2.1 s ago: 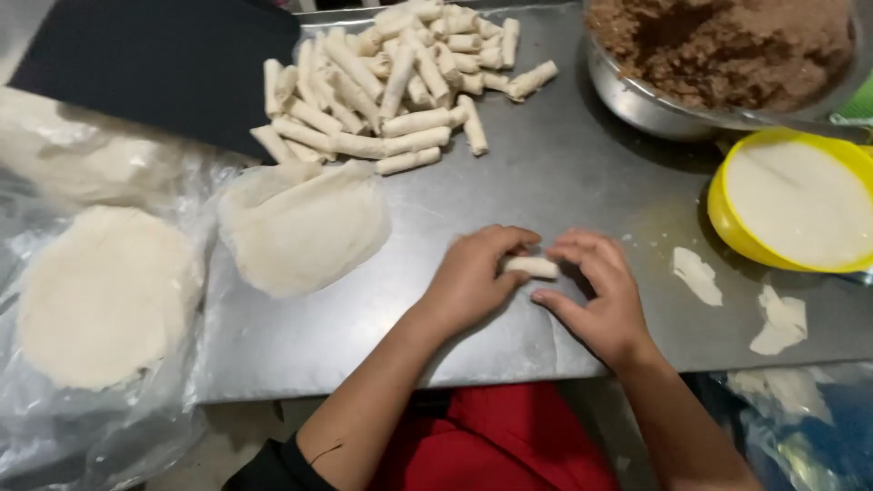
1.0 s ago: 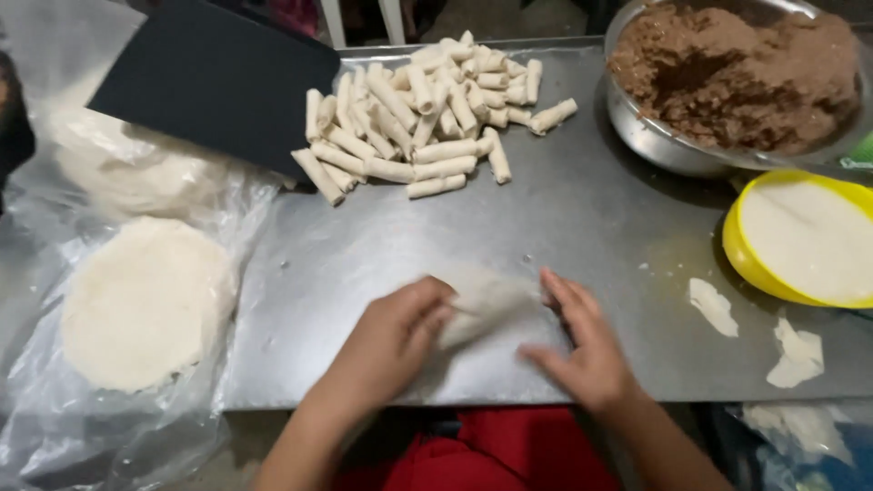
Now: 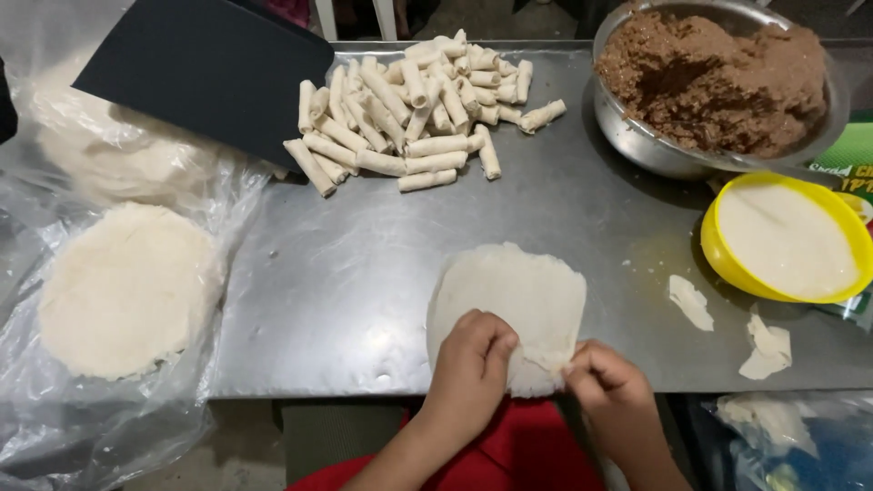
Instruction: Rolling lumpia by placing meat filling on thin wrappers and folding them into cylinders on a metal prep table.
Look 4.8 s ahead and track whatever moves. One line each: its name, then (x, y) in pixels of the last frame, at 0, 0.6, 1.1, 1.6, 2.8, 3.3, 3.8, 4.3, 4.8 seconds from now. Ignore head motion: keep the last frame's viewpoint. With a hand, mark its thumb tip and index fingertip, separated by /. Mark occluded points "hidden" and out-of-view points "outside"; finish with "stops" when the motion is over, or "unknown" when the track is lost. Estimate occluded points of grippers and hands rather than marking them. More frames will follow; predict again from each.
thin lumpia wrapper: (510, 311) (521, 288) (529, 309) (558, 355) (541, 290) stops
metal fork: (767, 166) (767, 166) (767, 166) (767, 166) (767, 166) (756, 143) (593, 333) (586, 323) (732, 152)
left hand: (507, 336)/(510, 353) (482, 310)/(476, 297) (508, 314)/(514, 314) (547, 309)/(536, 315) (561, 346)/(540, 269) (563, 344)/(542, 265) (542, 341)/(487, 238) (533, 352)/(474, 247) (533, 352)/(480, 255)
right hand: (567, 370)/(579, 390) (610, 347)/(587, 332) (545, 360)/(548, 367) (595, 311)/(588, 310) (705, 197)/(672, 198) (807, 177)/(782, 171) (636, 355)/(612, 338) (631, 351)/(609, 335) (775, 182)/(745, 157)

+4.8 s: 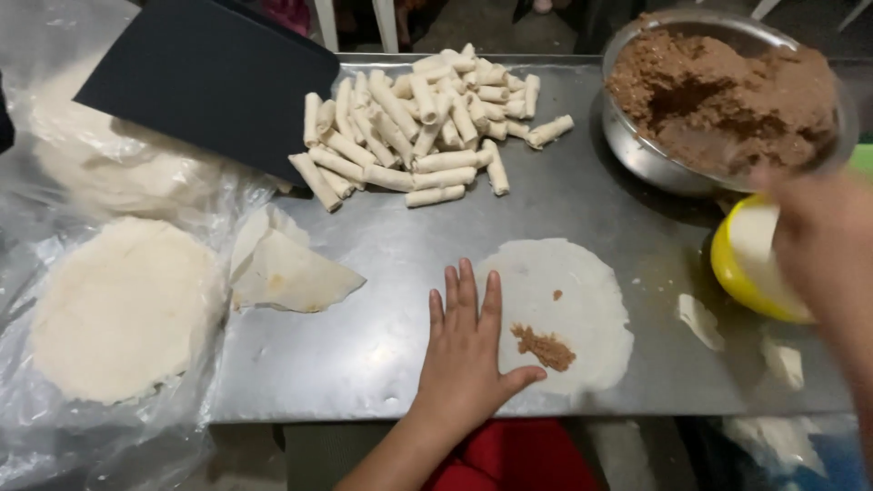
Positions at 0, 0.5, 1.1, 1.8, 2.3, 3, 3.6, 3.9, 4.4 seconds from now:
thin lumpia wrapper: (552, 315) (552, 315) (556, 285) (547, 288) (556, 290) (553, 341) (535, 353) (549, 353) (552, 332)
metal fork: (747, 175) (768, 183) stops
left hand: (545, 373)/(493, 274) (543, 397)/(529, 328) (540, 279)/(547, 280) (492, 320)/(510, 316) (535, 354)/(563, 325) (548, 411)/(564, 385) (546, 443)/(568, 391) (505, 410)/(510, 356) (543, 375)/(548, 362)
right hand: (788, 204)/(758, 179) (577, 319)/(558, 307) (555, 313)/(540, 308) (568, 346)/(546, 318) (583, 356)/(554, 326) (597, 357)/(587, 342) (527, 357)/(506, 312) (571, 425)/(574, 334) (553, 372)/(561, 368)

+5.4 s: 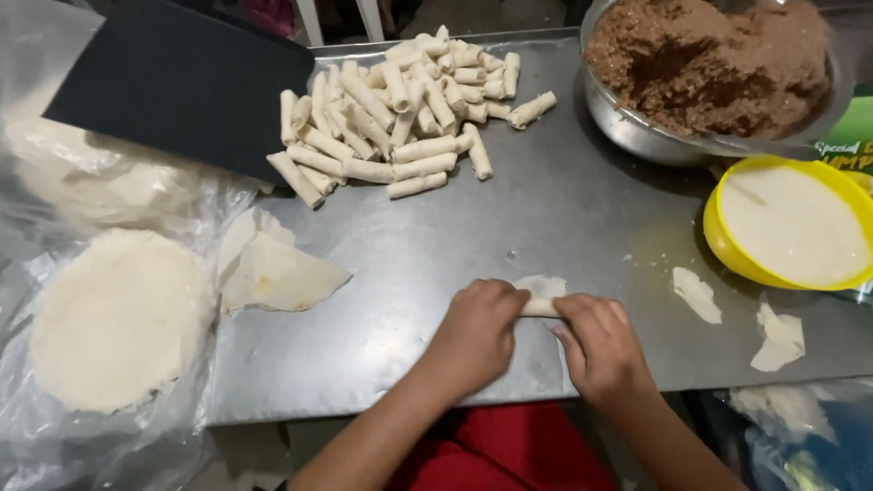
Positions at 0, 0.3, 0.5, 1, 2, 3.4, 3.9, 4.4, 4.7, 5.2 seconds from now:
thin lumpia wrapper: (540, 301) (541, 290) (531, 284) (541, 287) (341, 200) stops
thin lumpia wrapper: (276, 269) (276, 269) (276, 269) (276, 269) (509, 398) (528, 291) stops
metal fork: (750, 146) (750, 146) (750, 146) (750, 146) (750, 146) (731, 141) (715, 107) (588, 332) (581, 332) (661, 240)
left hand: (511, 315)/(527, 311) (522, 296)/(522, 305) (504, 283)/(515, 285) (533, 290)/(540, 274) (443, 346)/(443, 332) (500, 356)/(510, 341) (494, 356)/(511, 345) (502, 351)/(513, 343) (503, 351)/(512, 343) (502, 353)/(511, 351)
right hand: (554, 328)/(549, 306) (564, 306)/(551, 291) (580, 310)/(545, 270) (557, 302)/(565, 275) (530, 360)/(520, 366) (743, 166)/(714, 167) (720, 136)/(730, 160) (625, 352)/(596, 333) (631, 350)/(604, 335) (756, 226)/(740, 204)

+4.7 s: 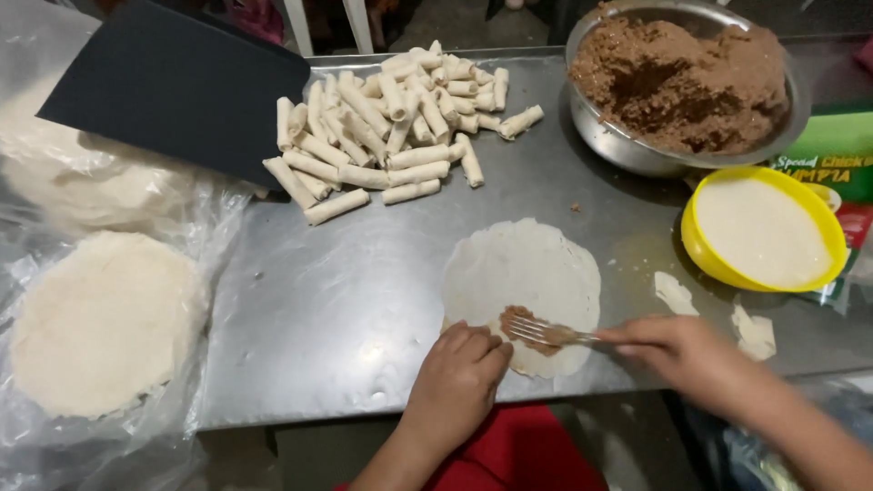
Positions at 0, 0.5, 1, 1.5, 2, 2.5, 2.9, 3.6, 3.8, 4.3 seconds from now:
thin lumpia wrapper: (521, 295) (521, 295) (521, 295) (521, 295) (521, 295) (521, 295) (521, 295) (527, 272) (527, 279) (539, 281)
metal fork: (573, 336) (646, 247) (728, 150) stops
left hand: (499, 354)/(507, 347) (497, 357)/(506, 354) (496, 361)/(508, 351) (498, 359)/(508, 351) (489, 365)/(528, 319) (494, 365)/(535, 320) (490, 352)/(508, 313) (502, 308)/(502, 303) (499, 310)/(503, 315) (526, 360)/(531, 310)
right hand: (621, 352)/(595, 338) (735, 233)/(719, 211) (607, 253)/(584, 245) (560, 319)/(538, 304) (539, 338)/(535, 321) (714, 189)/(680, 183) (680, 197)/(661, 170) (534, 317)/(527, 295) (538, 313)/(529, 309) (590, 324)/(581, 319)

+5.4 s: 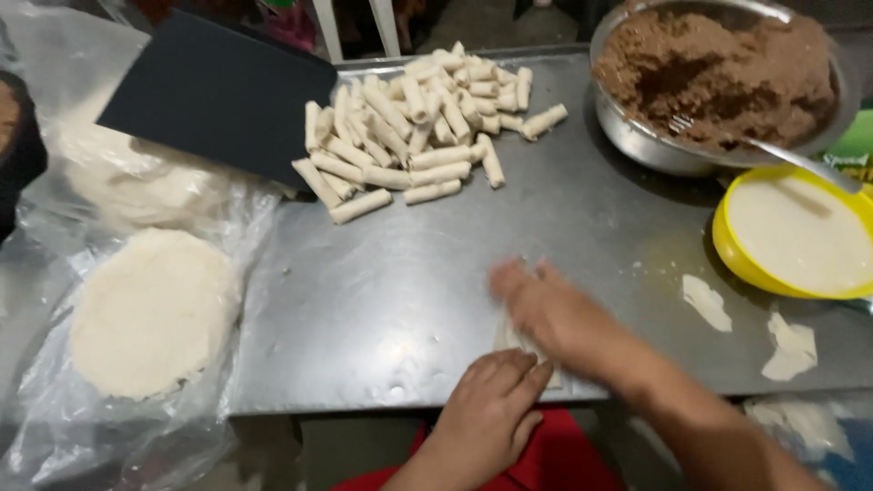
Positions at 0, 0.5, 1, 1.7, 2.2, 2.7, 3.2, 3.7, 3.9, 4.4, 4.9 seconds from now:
thin lumpia wrapper: (521, 337) (534, 324) (533, 309) (536, 302) (562, 268) (558, 287) (531, 310) (340, 156) stops
stack of round lumpia wrappers: (154, 314) (154, 314) (154, 314) (154, 314) (154, 314) (154, 314) (154, 314) (154, 314) (158, 300) (150, 302) (354, 322)
left hand: (538, 414)/(550, 367) (514, 340)/(517, 335) (515, 347)/(520, 338) (502, 329)/(526, 295) (548, 280)/(559, 260) (579, 259)/(571, 222) (524, 302)/(527, 284) (315, 228)/(300, 192) (195, 290)/(155, 271) (141, 308)/(145, 305) (264, 327)/(268, 301)
right hand: (511, 305)/(487, 281) (562, 357)/(550, 346) (544, 324)/(535, 322) (590, 351)/(542, 306) (599, 292)/(581, 234) (618, 291)/(604, 261) (550, 322)/(545, 296) (562, 305)/(550, 285) (563, 304)/(551, 290) stops

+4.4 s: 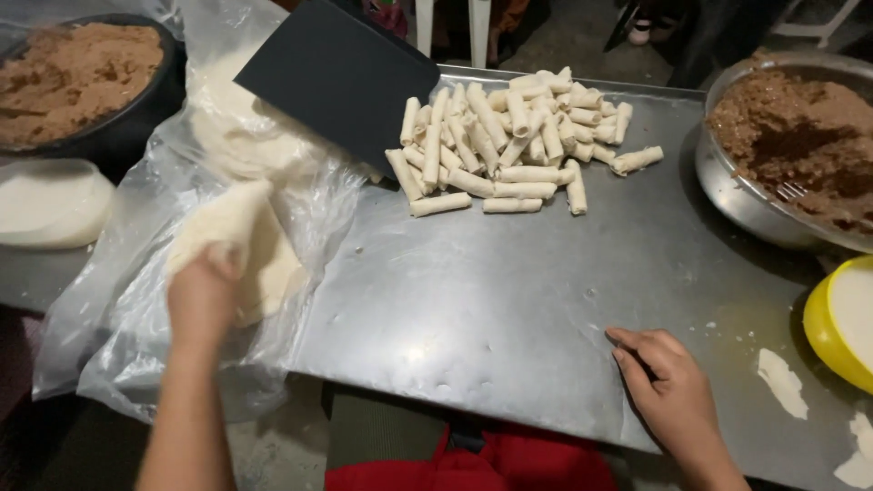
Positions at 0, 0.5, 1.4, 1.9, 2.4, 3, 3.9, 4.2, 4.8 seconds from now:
stack of round lumpia wrappers: (232, 252) (412, 315) (430, 292) (403, 283) (400, 297) (400, 297) (410, 300) (396, 299) (396, 299)
thin lumpia wrapper: hidden hidden hidden hidden (613, 396) (572, 360) (649, 397) (613, 440) (600, 338)
left hand: (222, 257)/(223, 253) (328, 300)/(335, 277) (326, 253)/(360, 237) (452, 329)/(437, 304) (493, 317)/(492, 308) (508, 327)/(507, 330) (444, 310)/(383, 227) (571, 375)/(573, 371) (548, 381)/(573, 377)
right hand: (622, 353)/(608, 334) (618, 350)/(607, 332) (805, 382)/(772, 356) (478, 393)/(476, 327) (658, 400)/(672, 384) (578, 361)/(588, 367) (701, 392)/(701, 375) (697, 400)/(672, 400) (658, 331)/(675, 300)

